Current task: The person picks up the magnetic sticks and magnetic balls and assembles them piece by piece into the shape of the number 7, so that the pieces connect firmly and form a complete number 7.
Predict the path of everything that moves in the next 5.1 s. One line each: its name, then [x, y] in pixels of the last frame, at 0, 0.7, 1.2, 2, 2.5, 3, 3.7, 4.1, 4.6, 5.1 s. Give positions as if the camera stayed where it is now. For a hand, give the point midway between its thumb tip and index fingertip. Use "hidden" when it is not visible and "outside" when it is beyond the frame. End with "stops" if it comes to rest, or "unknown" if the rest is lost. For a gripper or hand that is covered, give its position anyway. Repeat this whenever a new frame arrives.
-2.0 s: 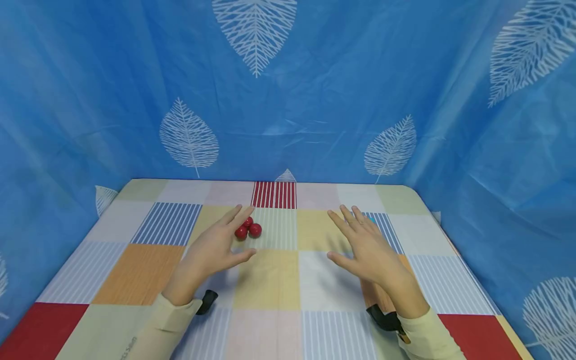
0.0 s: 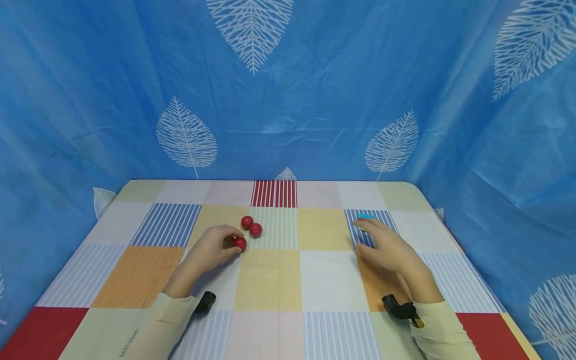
red magnetic ball: [240, 244] [242, 247] [244, 249] [250, 253] [254, 256] stops
yellow-green magnetic stick: hidden [368, 228] [370, 229] [370, 242] [362, 243] [352, 245] [338, 248] [328, 249] [318, 251] [306, 253]
left hand: [243, 246] [244, 249] [246, 253] [250, 256] [255, 259] stops
right hand: [358, 234] [371, 237] [371, 235] [369, 244] [362, 245] [353, 249] [338, 252] [329, 253] [317, 254] [307, 255]

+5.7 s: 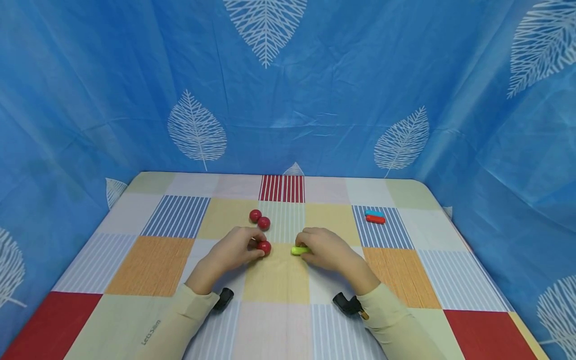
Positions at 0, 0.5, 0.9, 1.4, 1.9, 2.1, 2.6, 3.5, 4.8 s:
yellow-green magnetic stick: [301, 250] [292, 250] [285, 249] [281, 250] [281, 252] [278, 254] stops
right hand: [301, 253] [293, 252] [287, 251] [282, 251] [281, 255] [280, 256] [277, 257] [273, 233] [265, 231]

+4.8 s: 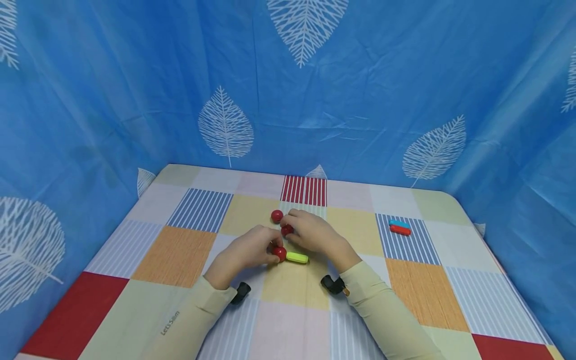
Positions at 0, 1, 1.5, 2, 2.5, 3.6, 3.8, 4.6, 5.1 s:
red magnetic ball: [287, 231] [302, 239] [309, 244] [313, 248] [318, 251] [325, 259] [325, 260] [314, 261] [314, 260]
right hand: [286, 232] [299, 242] [306, 247] [309, 252] [315, 255] [322, 263] [321, 265] [310, 264] [310, 264]

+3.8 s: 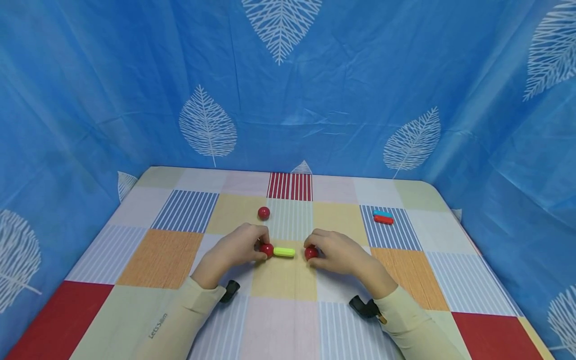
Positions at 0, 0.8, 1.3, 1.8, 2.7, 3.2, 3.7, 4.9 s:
right hand: [308, 257] [298, 258] [297, 257] [298, 256] [315, 249] [335, 239] [353, 227] [382, 223]

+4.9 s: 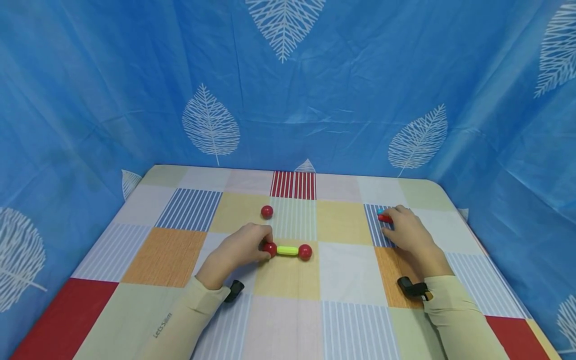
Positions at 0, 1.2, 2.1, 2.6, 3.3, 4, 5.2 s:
red magnetic stick: [385, 218] [387, 226] [379, 233] [375, 238] [371, 242] [364, 246] [346, 250]
right hand: [386, 223] [387, 228] [380, 237] [376, 241] [373, 246] [365, 252] [348, 256]

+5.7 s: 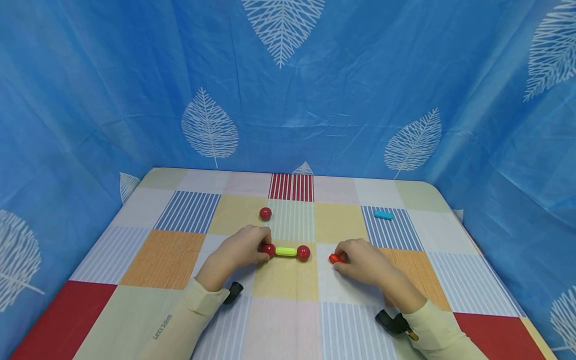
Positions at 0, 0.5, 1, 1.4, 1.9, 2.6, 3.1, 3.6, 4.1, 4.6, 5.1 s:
red magnetic stick: [336, 259] [328, 265] [323, 271] [312, 275] [300, 274] [298, 269] stops
right hand: [337, 264] [330, 270] [323, 273] [314, 277] [304, 277] [301, 271] [303, 273] [305, 272] [319, 264] [336, 246] [357, 227]

